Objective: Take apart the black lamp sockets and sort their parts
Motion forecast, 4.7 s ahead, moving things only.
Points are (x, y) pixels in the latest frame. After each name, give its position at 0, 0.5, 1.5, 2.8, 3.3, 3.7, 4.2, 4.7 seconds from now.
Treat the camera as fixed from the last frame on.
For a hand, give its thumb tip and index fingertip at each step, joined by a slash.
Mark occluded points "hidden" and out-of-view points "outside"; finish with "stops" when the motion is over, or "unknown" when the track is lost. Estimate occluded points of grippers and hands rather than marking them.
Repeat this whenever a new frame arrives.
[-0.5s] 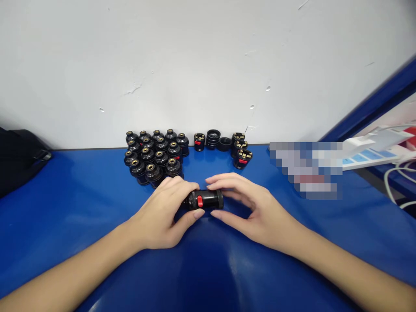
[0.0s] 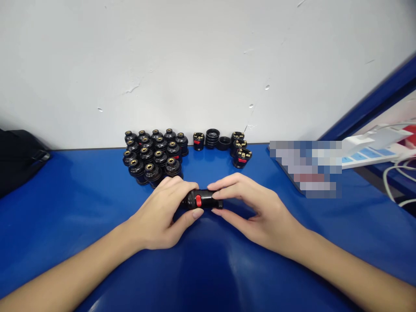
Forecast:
black threaded ring: (220, 201) (219, 196) (220, 199) (224, 185) (228, 164) (226, 139) stops
right hand: (219, 208)/(212, 202) (215, 203)/(210, 192) (217, 211)/(211, 193) (221, 195)/(222, 177) (235, 175)/(229, 174) (230, 141)/(227, 143) (228, 140)/(223, 144) (205, 170)/(208, 176)

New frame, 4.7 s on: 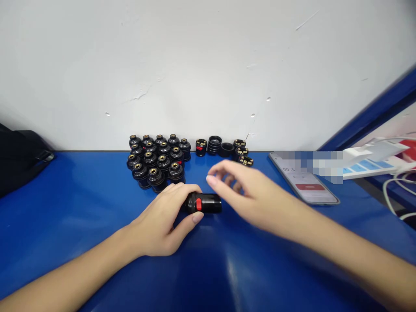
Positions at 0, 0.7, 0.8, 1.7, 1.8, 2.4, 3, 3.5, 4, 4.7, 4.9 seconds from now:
black socket body with red switch: (207, 204) (211, 210) (212, 210) (213, 211) (216, 216) (208, 224) (209, 226) (214, 214) (221, 212) (217, 205) (218, 208)
black domed socket cap: (190, 204) (193, 211) (193, 211) (195, 213) (198, 213) (192, 219) (193, 218) (197, 211) (201, 211) (197, 204) (199, 206)
left hand: (199, 213)/(204, 197) (203, 222)/(201, 203) (204, 222)/(202, 203) (202, 226)/(208, 204) (207, 228)/(210, 203) (190, 203)/(187, 230) (189, 198)/(185, 229) (198, 198)/(198, 209) (206, 223)/(215, 198) (204, 215)/(206, 199) (205, 220)/(211, 199)
right hand: (208, 175)/(211, 182) (209, 202)/(203, 212) (210, 203)/(204, 213) (208, 213)/(206, 215) (209, 223)/(210, 224) (200, 234)/(208, 244) (203, 233)/(202, 231) (209, 218)/(206, 218) (216, 206)/(214, 219) (215, 216)/(208, 197) (214, 208)/(213, 199)

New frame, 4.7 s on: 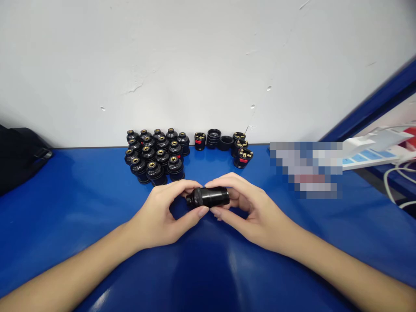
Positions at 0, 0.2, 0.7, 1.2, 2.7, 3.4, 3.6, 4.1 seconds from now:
black socket body with red switch: (215, 197) (217, 200) (213, 199) (215, 201) (216, 184) (205, 160) (200, 154) (198, 150)
black domed socket cap: (196, 198) (197, 199) (193, 199) (196, 202) (181, 175) (180, 176) (182, 176) (188, 184)
left hand: (203, 208)/(205, 192) (204, 213)/(209, 191) (200, 206)/(204, 194) (203, 212)/(206, 193) (188, 183)/(179, 175) (187, 184)/(178, 168) (188, 185)/(179, 167) (197, 194)/(186, 170)
right hand: (214, 209)/(206, 190) (213, 200)/(212, 192) (216, 209)/(211, 203) (218, 208)/(217, 200) (219, 204)/(210, 190) (223, 180)/(203, 159) (216, 168)/(198, 149) (203, 192)/(192, 192)

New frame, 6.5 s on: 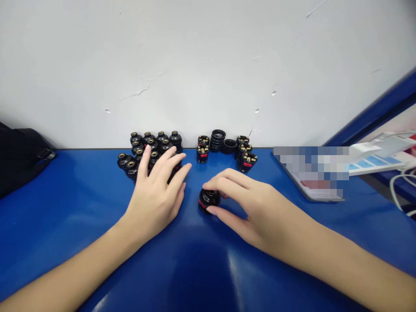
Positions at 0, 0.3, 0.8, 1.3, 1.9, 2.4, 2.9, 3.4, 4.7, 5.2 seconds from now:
assembled black lamp socket: (209, 200) (208, 205) (215, 212) (214, 215) (216, 218) (218, 222) (215, 208) (220, 224) (219, 226) (209, 215)
left hand: (181, 183)/(193, 166) (193, 201)/(211, 185) (213, 221)/(208, 203) (214, 227)/(214, 212) (217, 232)/(212, 224) (219, 239)/(215, 228) (211, 218)/(215, 201) (227, 235)/(224, 218) (228, 242)/(224, 235) (214, 227)/(211, 220)
right hand: (214, 205)/(204, 197) (213, 217)/(207, 201) (227, 192)/(209, 196) (228, 197)/(212, 189) (232, 207)/(216, 198) (236, 213)/(219, 204) (227, 189)/(231, 220) (227, 196)/(236, 225) (229, 202)/(242, 232) (219, 226)/(216, 203)

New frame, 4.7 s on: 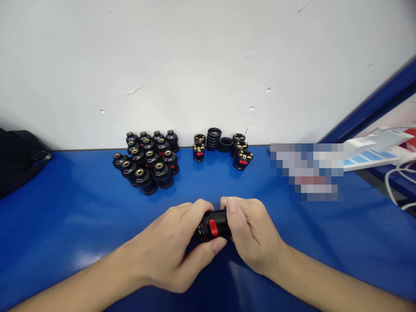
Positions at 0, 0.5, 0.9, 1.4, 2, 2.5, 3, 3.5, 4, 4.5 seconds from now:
assembled black lamp socket: (213, 225) (203, 215) (203, 210) stops
left hand: (222, 241)/(219, 234) (208, 226)/(206, 219) (204, 222)/(207, 208) (204, 222)/(207, 206) (204, 220)/(205, 206) (205, 220)/(204, 205) stops
right hand: (223, 201)/(237, 231) (214, 226)/(211, 202) (217, 216)/(209, 193) (216, 209)/(208, 197) (214, 210)/(207, 201) (213, 209)/(207, 203) (213, 216)/(206, 202) (214, 210)/(207, 195) (214, 211)/(207, 204) (217, 201)/(207, 201)

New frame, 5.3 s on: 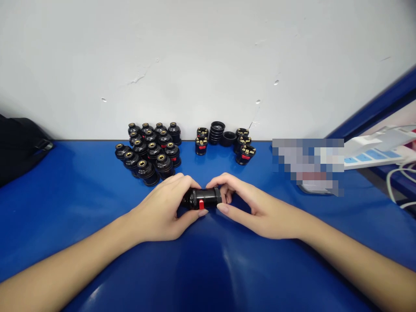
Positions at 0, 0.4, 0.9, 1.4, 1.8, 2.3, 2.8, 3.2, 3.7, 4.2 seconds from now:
left hand: (204, 211)/(200, 198) (204, 210)/(201, 197) (203, 209)/(203, 196) (205, 209)/(205, 195) (204, 208)/(203, 194) (204, 208)/(203, 194) (204, 207)/(203, 194) (204, 207)/(203, 194) (203, 206)/(202, 193) (202, 203)/(201, 192)
right hand: (218, 206)/(207, 191) (217, 195)/(208, 190) (215, 212)/(208, 186) (217, 198)/(207, 188) (217, 202)/(207, 183) (215, 202)/(207, 183) (215, 208)/(208, 182) (216, 196)/(209, 185) (214, 204)/(209, 184) (215, 199)/(213, 186)

